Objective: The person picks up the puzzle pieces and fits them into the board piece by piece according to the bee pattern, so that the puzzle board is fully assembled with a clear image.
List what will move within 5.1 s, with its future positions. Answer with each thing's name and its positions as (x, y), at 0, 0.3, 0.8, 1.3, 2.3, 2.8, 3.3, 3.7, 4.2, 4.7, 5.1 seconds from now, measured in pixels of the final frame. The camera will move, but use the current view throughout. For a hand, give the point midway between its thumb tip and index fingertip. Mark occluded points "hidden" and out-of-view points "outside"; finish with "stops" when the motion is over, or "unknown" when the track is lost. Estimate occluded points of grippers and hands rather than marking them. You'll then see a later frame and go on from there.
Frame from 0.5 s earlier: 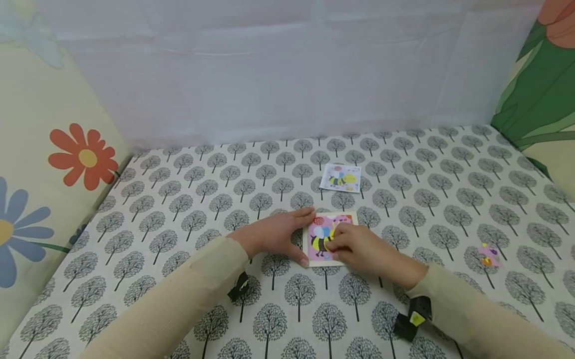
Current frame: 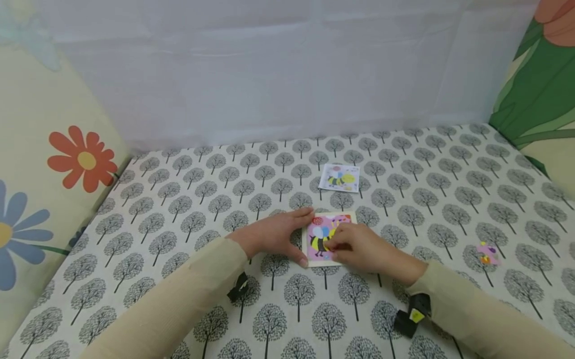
right hand: (309, 250) (313, 245) (325, 238) (339, 233) (379, 223) (402, 226) (425, 228) (439, 232) (459, 239) (458, 246) (460, 250)

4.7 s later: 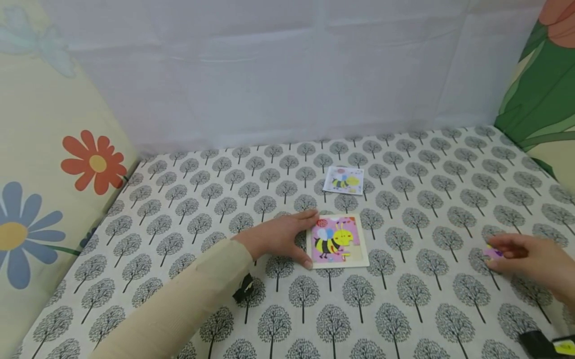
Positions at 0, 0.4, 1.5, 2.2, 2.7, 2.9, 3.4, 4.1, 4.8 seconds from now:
pink puzzle piece with orange honey pot: (494, 255) (495, 255) (498, 258) (475, 248) (456, 243) (445, 239) (427, 237) (392, 240) (364, 246)
right hand: (463, 249) (466, 252) (473, 245) (453, 236) (435, 231) (425, 228) (405, 226) (370, 231) (345, 234)

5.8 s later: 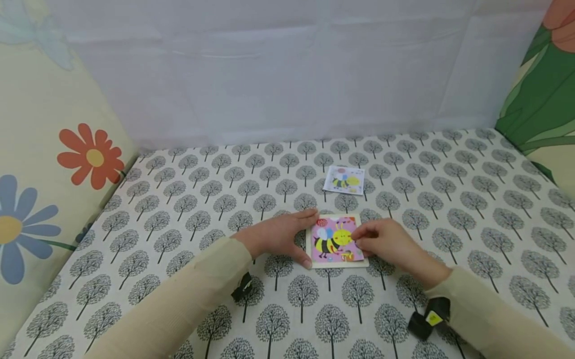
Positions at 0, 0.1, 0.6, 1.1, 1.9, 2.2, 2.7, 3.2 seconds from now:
right hand: (334, 241) (334, 241) (331, 244) (332, 243) (330, 247) (329, 250) (330, 253) unknown

